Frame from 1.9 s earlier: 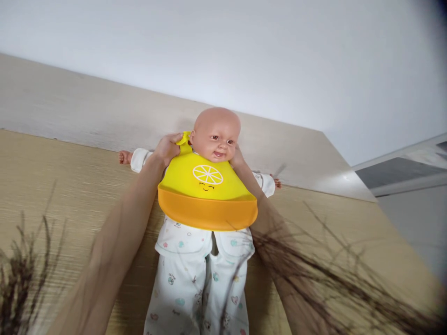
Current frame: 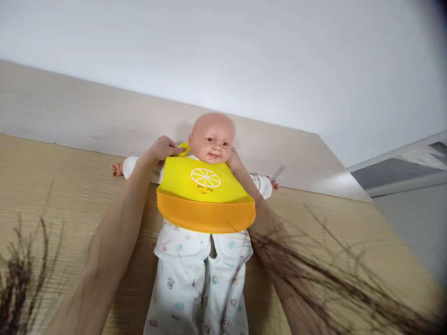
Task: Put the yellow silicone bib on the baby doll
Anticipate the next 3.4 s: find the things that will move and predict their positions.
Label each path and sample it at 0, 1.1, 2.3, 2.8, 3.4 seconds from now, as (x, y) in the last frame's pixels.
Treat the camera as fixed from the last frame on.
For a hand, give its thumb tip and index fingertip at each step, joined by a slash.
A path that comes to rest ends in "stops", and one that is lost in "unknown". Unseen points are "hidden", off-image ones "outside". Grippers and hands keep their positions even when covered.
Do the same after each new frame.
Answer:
yellow silicone bib: (205, 192) (205, 191) (197, 183) (195, 181) (205, 185)
baby doll in white pajamas: (205, 229) (205, 228) (200, 221) stops
left hand: (188, 152)/(173, 156) (184, 140)/(182, 143) unknown
right hand: (214, 145)/(215, 147) (214, 145)/(213, 147) (218, 146)/(215, 146) (229, 137)/(225, 141) (260, 184)/(251, 174)

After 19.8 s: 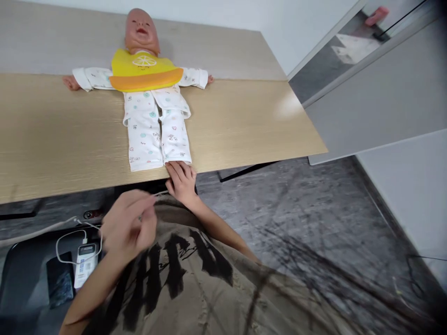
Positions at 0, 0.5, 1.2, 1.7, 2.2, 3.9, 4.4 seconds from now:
left hand: (153, 203)/(155, 192) (156, 182)/(161, 168) (160, 178)/(159, 165) (152, 181)/(157, 168) (125, 120)/(117, 114) unknown
right hand: (169, 178)/(165, 165) (171, 177)/(165, 164) (170, 177)/(164, 164) (172, 181)/(165, 168) (186, 119)/(189, 109) (185, 39)/(182, 36) (164, 42)/(161, 50)

